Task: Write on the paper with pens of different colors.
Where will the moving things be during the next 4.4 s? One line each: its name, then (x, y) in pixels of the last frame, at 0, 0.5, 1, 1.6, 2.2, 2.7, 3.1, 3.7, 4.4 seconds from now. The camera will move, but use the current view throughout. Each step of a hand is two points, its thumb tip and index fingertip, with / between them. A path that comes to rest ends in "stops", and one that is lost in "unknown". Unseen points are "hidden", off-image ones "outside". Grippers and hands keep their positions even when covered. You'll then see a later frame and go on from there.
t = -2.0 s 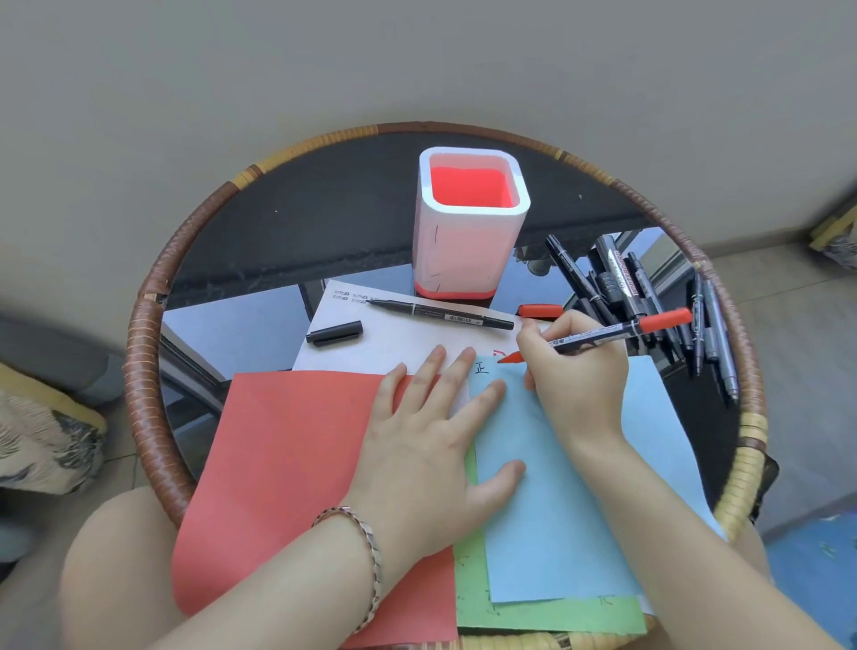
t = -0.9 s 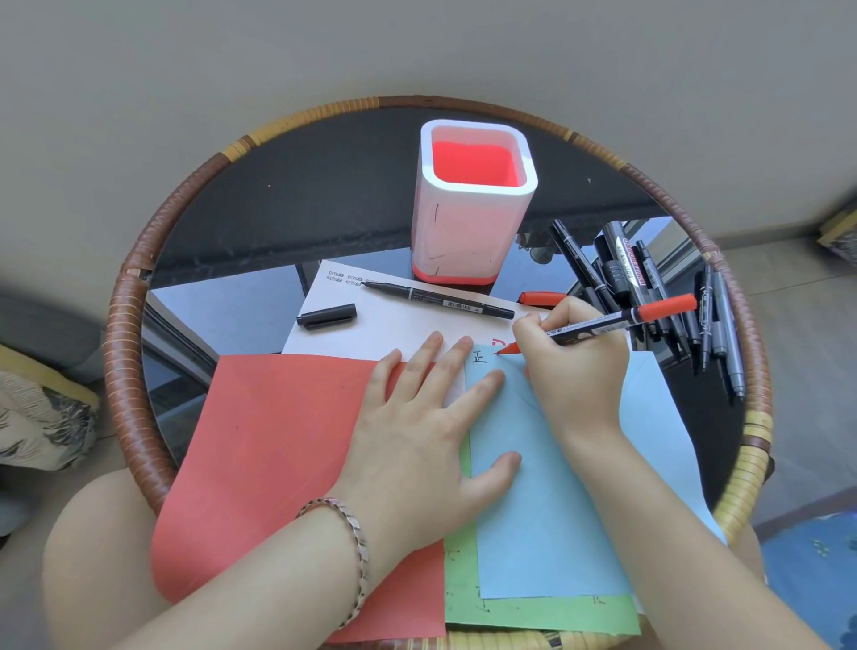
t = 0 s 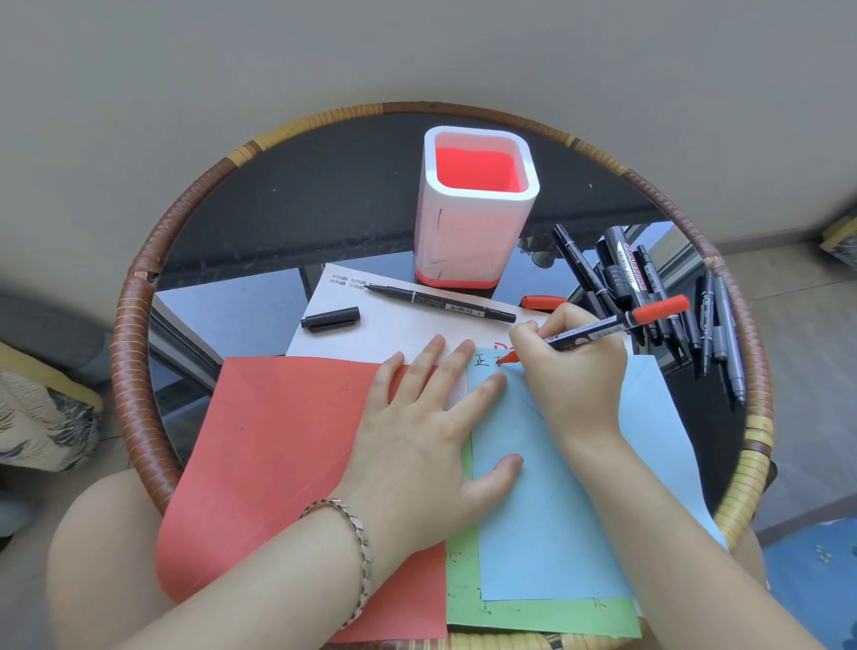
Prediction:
red twin-tip marker: (596, 331) (601, 332) (660, 328) (618, 264) (578, 291) stops
slim black marker: (583, 271) (583, 271) (583, 271) (583, 271) (583, 271) (674, 227) (603, 342) (613, 335) (615, 336)
left hand: (524, 451)/(505, 369) (523, 452)/(507, 366) (529, 448)/(526, 361) (529, 438)/(534, 375) (529, 436)/(535, 372) (530, 436)/(534, 371) (532, 438)/(532, 372) (527, 440)/(527, 378) (527, 439)/(523, 385)
right hand: (521, 324)/(541, 355) (530, 332)/(552, 360) (570, 273)/(577, 289) (580, 335)/(575, 250) (604, 253)/(592, 240) (626, 232)/(645, 250) (537, 302)/(522, 314) (550, 319)/(566, 354) (555, 322)/(568, 352)

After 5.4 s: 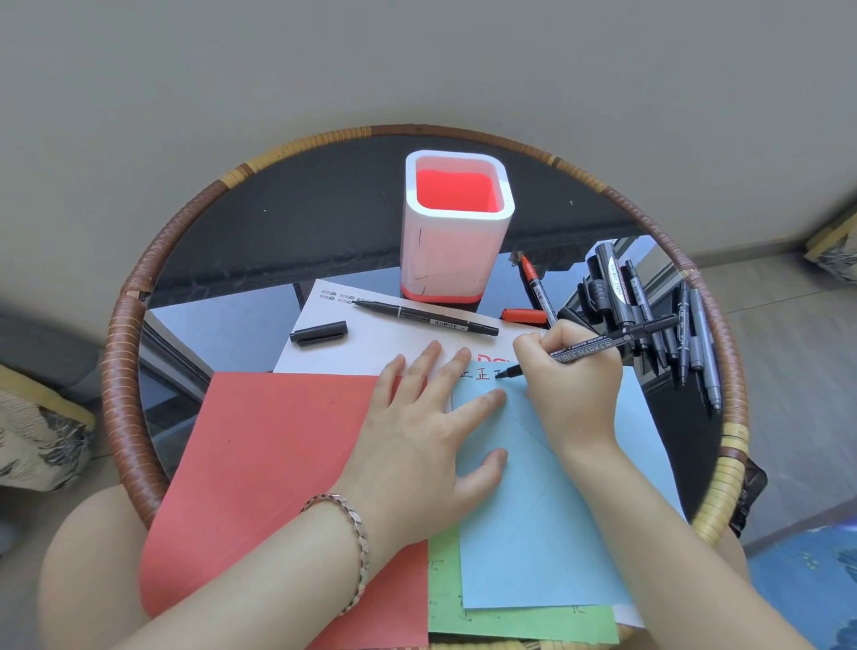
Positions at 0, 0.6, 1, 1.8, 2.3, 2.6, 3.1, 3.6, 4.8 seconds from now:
slim black marker: (588, 347) (610, 348) (622, 328) (568, 300) (565, 312) stops
thick whiteboard marker: (617, 290) (617, 290) (617, 290) (617, 290) (629, 278) (668, 257) (636, 338) (601, 340) (635, 343)
right hand: (526, 341)/(545, 369) (545, 336)/(562, 367) (611, 317)/(597, 274) (577, 314)/(559, 299) (613, 292)/(623, 277) (615, 273)/(609, 280) (524, 306)/(537, 341) (537, 331)/(537, 366) (572, 344)/(581, 372)

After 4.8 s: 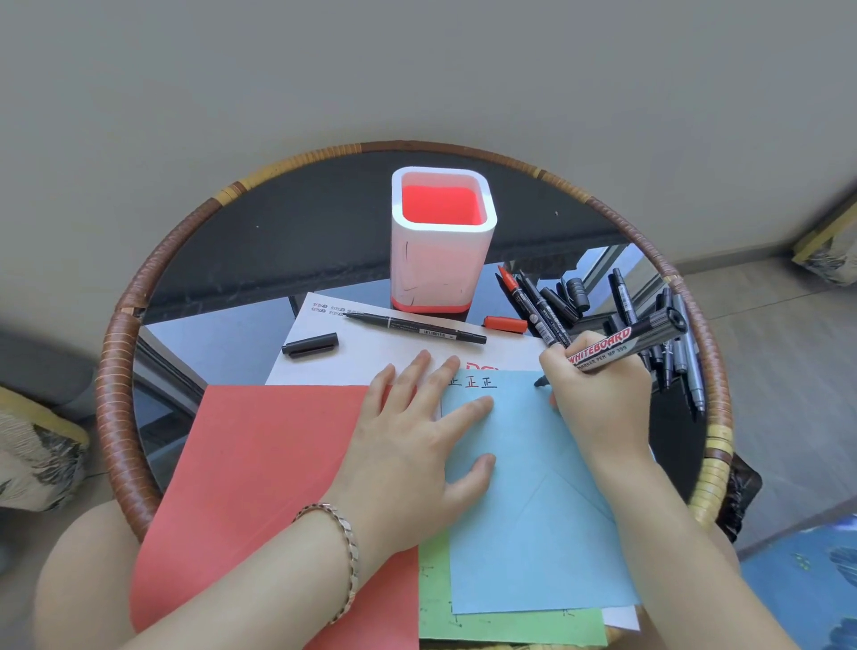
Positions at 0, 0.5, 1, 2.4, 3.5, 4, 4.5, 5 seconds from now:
thick whiteboard marker: (613, 348) (682, 313) (649, 317) (592, 317) stops
slim black marker: (627, 308) (627, 308) hidden (623, 293) (600, 355) stops
left hand: (490, 457)/(490, 403) (489, 457)/(470, 430) (501, 448)/(501, 405) (504, 450)/(511, 401) (494, 453)/(499, 419) stops
right hand: (558, 350)/(567, 378) (599, 317)/(611, 350) (628, 321)/(629, 302) (623, 297)/(658, 314) (536, 347)/(549, 378) (527, 344)/(538, 375) (535, 349)/(542, 375) (535, 355)/(547, 374)

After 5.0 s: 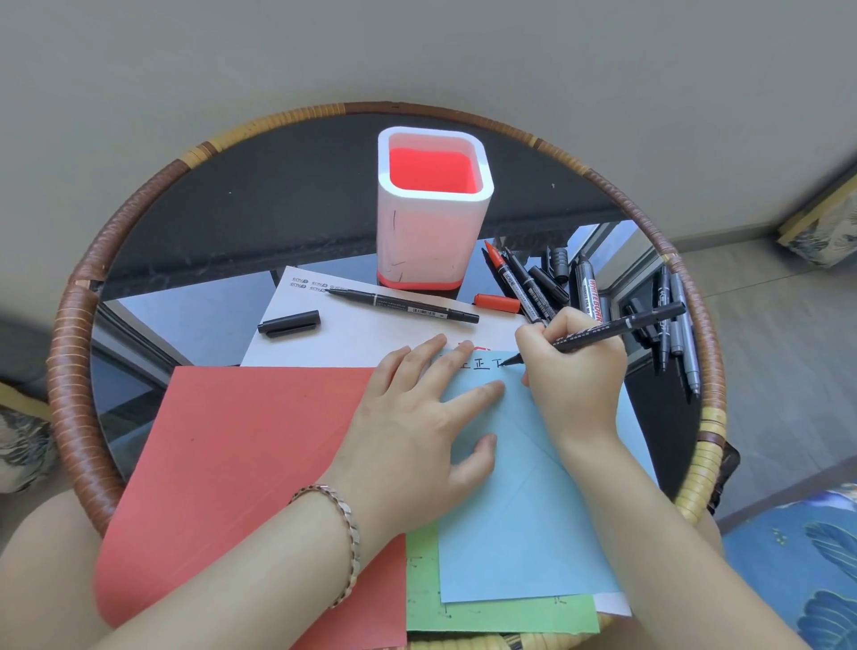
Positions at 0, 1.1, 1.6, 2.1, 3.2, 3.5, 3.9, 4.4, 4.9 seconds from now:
slim black marker: (593, 335) (617, 335) (674, 340) (620, 305) stops
slim black marker: (663, 320) (663, 320) (663, 320) (663, 320) (713, 326) (617, 338) (621, 343) (615, 344) (610, 344)
left hand: (488, 436)/(493, 397) (492, 436)/(494, 398) (505, 429)/(492, 405) (503, 434)/(511, 393) (502, 434)/(508, 395) stops
right hand: (530, 336)/(542, 356) (535, 297)/(558, 332) (655, 346)/(648, 331) (662, 315)/(630, 291) (615, 313)/(623, 328) (531, 298)/(537, 327) (556, 331)/(565, 363) (548, 325)/(556, 359) (547, 331)/(554, 360)

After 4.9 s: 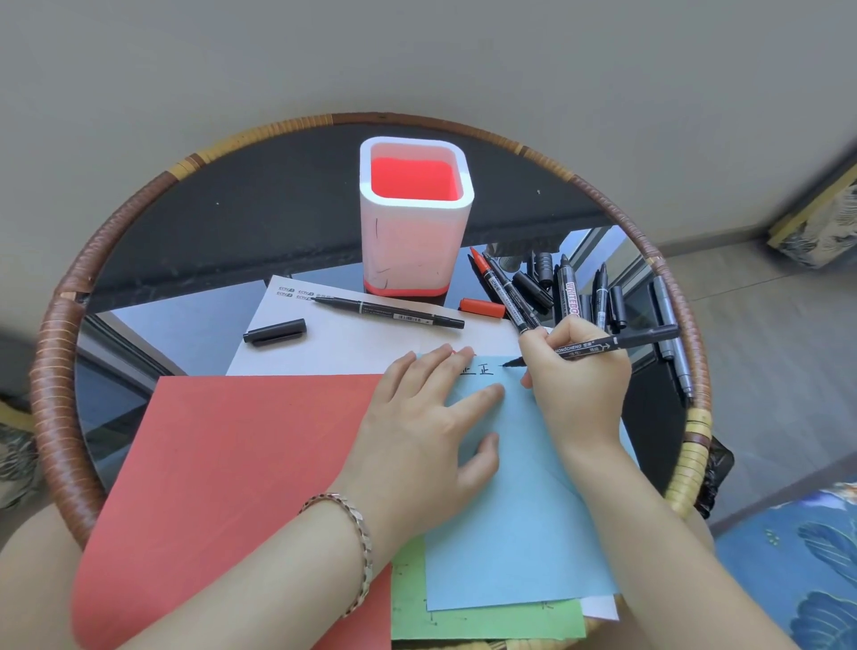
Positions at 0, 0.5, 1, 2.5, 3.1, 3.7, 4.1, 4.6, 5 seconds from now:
slim black marker: (592, 347) (594, 347) (592, 347) (701, 352) (648, 339) (655, 338) stops
grey fineliner pen: (675, 338) (675, 338) (675, 338) hidden hidden (684, 312) (653, 359) (634, 337) (631, 344)
left hand: (488, 435)/(490, 404) (488, 441)/(491, 402) (487, 440)/(491, 401) (498, 436)/(502, 392) (499, 435)/(509, 389) (499, 436)/(504, 392) (495, 439)/(494, 398) (489, 442)/(491, 402) (491, 437)/(489, 406)
right hand: (532, 336)/(539, 364) (533, 344)/(541, 367) (532, 342)/(537, 365) (670, 321)/(643, 268) (659, 323)/(638, 310) (673, 320)/(675, 299) (571, 320)/(560, 336) (565, 313)/(573, 364) (558, 321)/(567, 366)

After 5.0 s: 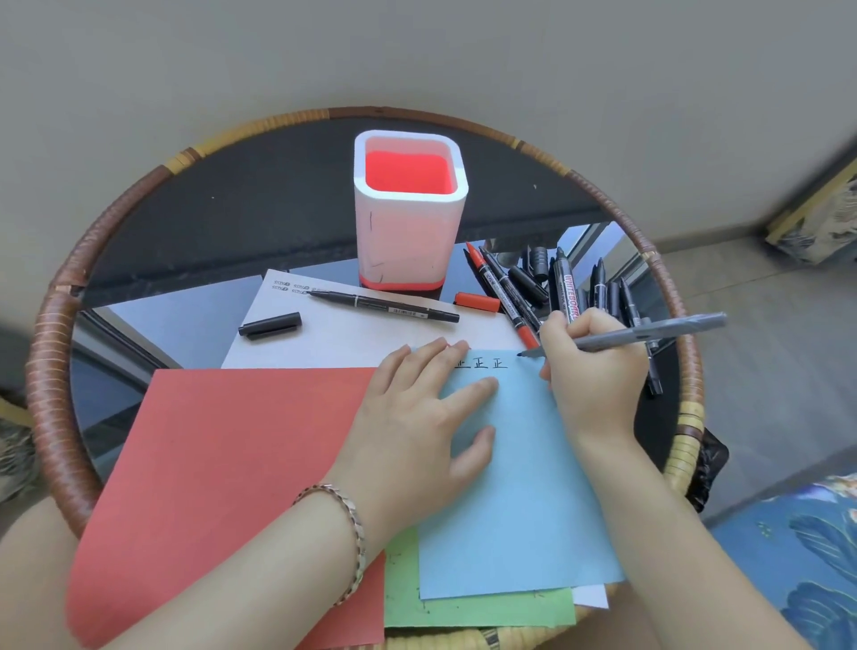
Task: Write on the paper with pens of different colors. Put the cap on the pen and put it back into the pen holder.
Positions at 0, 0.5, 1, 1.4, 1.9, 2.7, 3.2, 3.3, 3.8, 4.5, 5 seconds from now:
grey fineliner pen: (624, 336) (618, 336) (619, 336) (626, 337) (626, 338) (639, 369) (684, 351) (677, 351) (628, 375) (690, 331) (669, 347)
small grey pen cap: hidden hidden hidden hidden hidden hidden hidden (657, 344) (526, 343) (453, 323) (474, 347)
left hand: (484, 428)/(483, 398) (485, 428)/(485, 398) (486, 428)/(484, 397) (486, 429)/(484, 398) (486, 428)/(484, 397) (487, 429)/(489, 389) (488, 427)/(499, 385) (484, 427)/(498, 387) (534, 377)/(550, 289) (463, 327)/(495, 307) (484, 350)/(521, 339)
right hand: (552, 314)/(560, 359) (547, 318)/(552, 358) (550, 328)/(559, 359) (561, 327)/(569, 358) (551, 333)/(562, 362) (556, 300)/(543, 317) (651, 342)/(659, 338) (657, 340)/(663, 337) (529, 346)/(598, 330) (662, 267)/(564, 323) (608, 281)/(549, 339)

